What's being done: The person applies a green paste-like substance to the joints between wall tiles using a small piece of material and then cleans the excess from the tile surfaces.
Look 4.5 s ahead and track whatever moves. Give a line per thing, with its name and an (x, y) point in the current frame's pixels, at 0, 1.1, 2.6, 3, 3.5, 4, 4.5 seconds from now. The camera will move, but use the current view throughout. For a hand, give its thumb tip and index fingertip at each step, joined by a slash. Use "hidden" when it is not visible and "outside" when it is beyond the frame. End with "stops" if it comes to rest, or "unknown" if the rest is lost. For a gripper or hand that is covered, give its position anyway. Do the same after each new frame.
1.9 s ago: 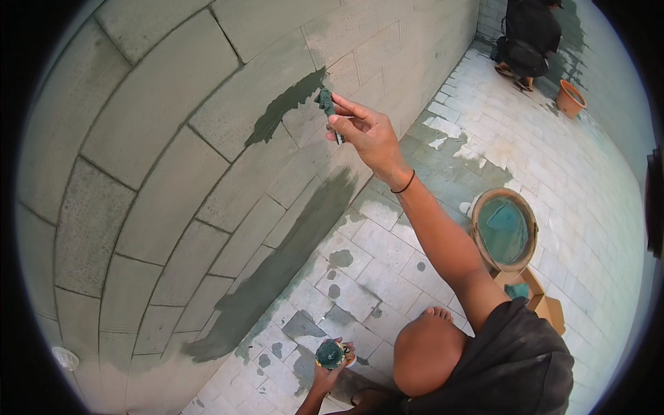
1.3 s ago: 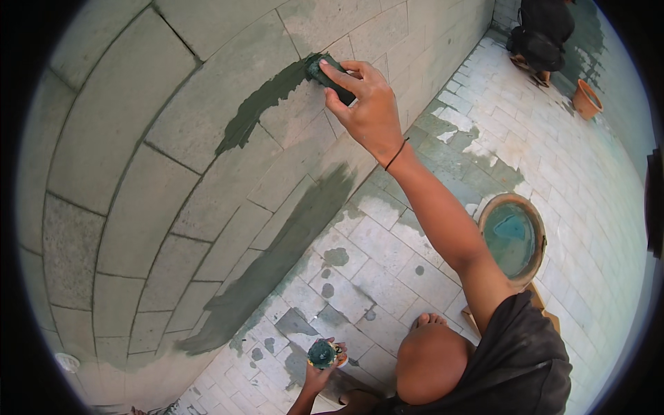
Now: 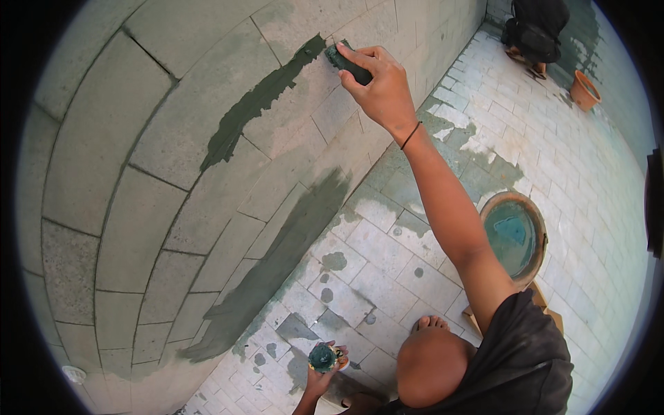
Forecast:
small dark rubber grout spreader: (350, 63) (319, 63) (348, 42) (363, 36) (353, 49) (351, 56) (356, 62)
right hand: (340, 73)/(337, 49) (316, 57)/(320, 73) (359, 53)/(338, 38) (371, 49)/(351, 35) (364, 58)/(340, 48) (363, 66)/(341, 55) (367, 70)/(345, 61)

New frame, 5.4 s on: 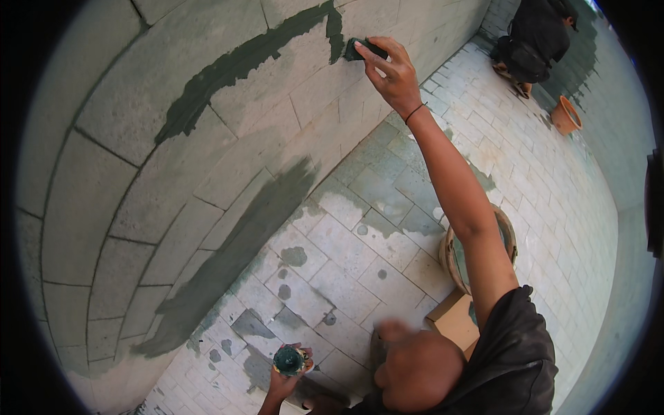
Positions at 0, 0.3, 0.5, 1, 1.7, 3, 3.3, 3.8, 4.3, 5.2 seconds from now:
small dark rubber grout spreader: (364, 49) (356, 30) (346, 27) (346, 63) (285, 142) (245, 113) (269, 104) (274, 111) (262, 123) (245, 124)
small printed cup of green grout: (290, 361) (290, 360) (290, 362) (290, 362) (294, 364) (294, 371) (295, 370) stops
left hand: (305, 367)/(296, 345) (305, 367)/(296, 346) (305, 369)/(296, 347) (306, 368)/(297, 347) (308, 372)/(300, 350) (311, 379)/(302, 355) stops
right hand: (368, 61)/(357, 43) (348, 38)/(353, 16) (338, 35)/(340, 15) (343, 73)/(338, 54) (288, 159)/(281, 132) (262, 123)/(224, 122) (280, 116)/(244, 113) (283, 122)/(252, 116) (278, 133)/(245, 134) (242, 136)/(229, 113)

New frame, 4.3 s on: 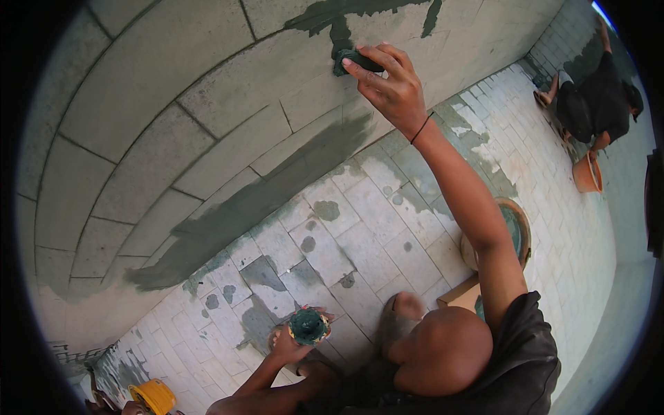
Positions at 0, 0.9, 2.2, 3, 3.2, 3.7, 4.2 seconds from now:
small dark rubber grout spreader: (358, 62) (354, 53) (295, 106) (305, 113) (312, 105) (319, 120) (303, 237)
small printed cup of green grout: (308, 327) (311, 328) (315, 331) (314, 332) (315, 333) (300, 298) (291, 246)
left hand: (325, 338)/(320, 311) (327, 340)/(322, 311) (328, 343)/(332, 322) (329, 346)/(331, 325) (330, 346)/(332, 327) (316, 310)/(311, 286) (303, 260)/(293, 244)
right hand: (366, 77)/(344, 65) (346, 63)/(344, 38) (284, 120)/(291, 95) (298, 124)/(299, 100) (303, 115)/(301, 91) (306, 129)/(314, 103) (323, 244)/(298, 242)

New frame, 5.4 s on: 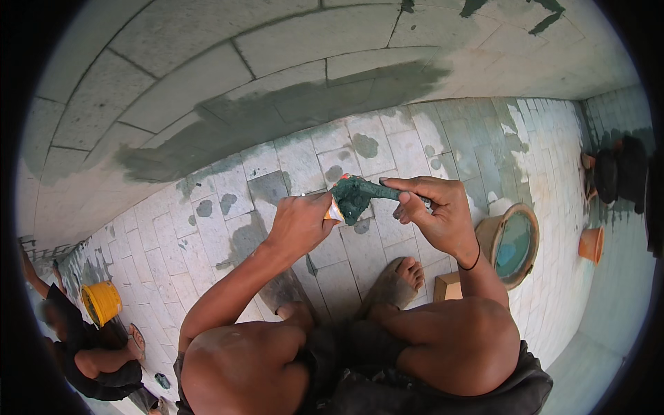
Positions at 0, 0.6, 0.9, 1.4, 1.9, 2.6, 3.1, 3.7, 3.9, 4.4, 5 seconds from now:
small dark rubber grout spreader: (385, 192) (370, 198) (372, 200) (369, 208) (379, 206) (422, 77) (402, 30) (408, 32) (419, 43) (422, 40) (452, 39)
small printed cup of green grout: (343, 201) (342, 219) (340, 224) (342, 240) (340, 236) (340, 234) (342, 243) (346, 246) stops
left hand: (333, 219)/(325, 206) (337, 228)/(330, 222) (341, 230)/(334, 227) (351, 239)/(344, 239) (348, 235)/(329, 236) (342, 244)/(338, 239) (341, 254)/(336, 245) (347, 258)/(343, 251) stops
right hand: (396, 201)/(387, 181) (362, 200)/(364, 194) (366, 203)/(366, 198) (360, 208)/(370, 203) (376, 183)/(385, 199) (418, 98)/(425, 71) (391, 47)/(407, 19) (398, 48)/(414, 23) (406, 55)/(422, 31) (411, 51)/(428, 27) (437, 49)/(455, 30)

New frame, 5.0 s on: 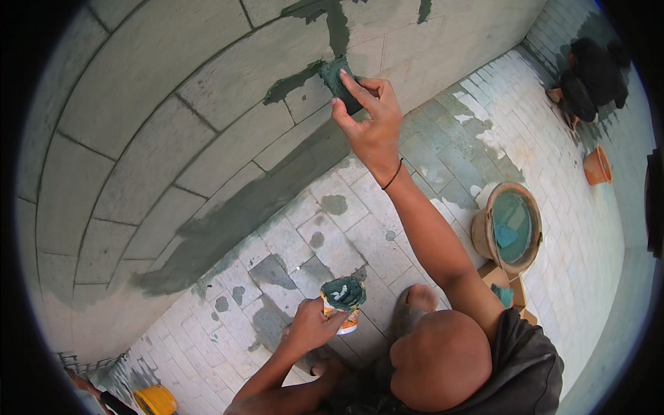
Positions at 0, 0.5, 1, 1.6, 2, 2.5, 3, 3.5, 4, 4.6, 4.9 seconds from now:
small dark rubber grout spreader: (341, 86) (355, 81) (350, 80) (359, 73) (363, 72) (365, 61) (370, 58) (380, 55) (396, 56) (394, 47) (388, 61)
right hand: (333, 103)/(339, 75) (346, 98)/(355, 71) (345, 94)/(352, 70) (354, 87)/(362, 64) (357, 84)/(362, 60) (359, 76)/(365, 54) (363, 73)/(370, 51) (372, 68)/(379, 48) (407, 59)/(393, 46) (391, 56)/(397, 41) (381, 70)/(390, 52)

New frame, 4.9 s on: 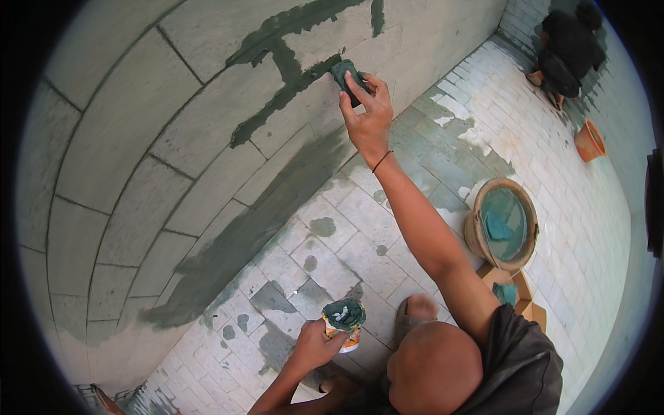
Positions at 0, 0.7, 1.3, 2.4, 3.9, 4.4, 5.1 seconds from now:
small dark rubber grout spreader: (350, 82) (334, 71) (265, 124) (312, 167) (282, 136) (285, 136) (298, 143)
small printed cup of green grout: (343, 322) (337, 328) (333, 333) (354, 330) stops
left hand: (349, 333)/(344, 327) (342, 338)/(336, 332) (334, 344)/(332, 337) (356, 348)/(351, 338) (347, 351)/(348, 339) (351, 349)/(340, 345) (349, 351)/(347, 342)
right hand: (343, 92)/(350, 72) (332, 77)/(338, 72) (261, 133)/(269, 120) (317, 181)/(309, 153) (300, 147)/(271, 140) (301, 148)/(275, 139) (311, 156)/(288, 148)

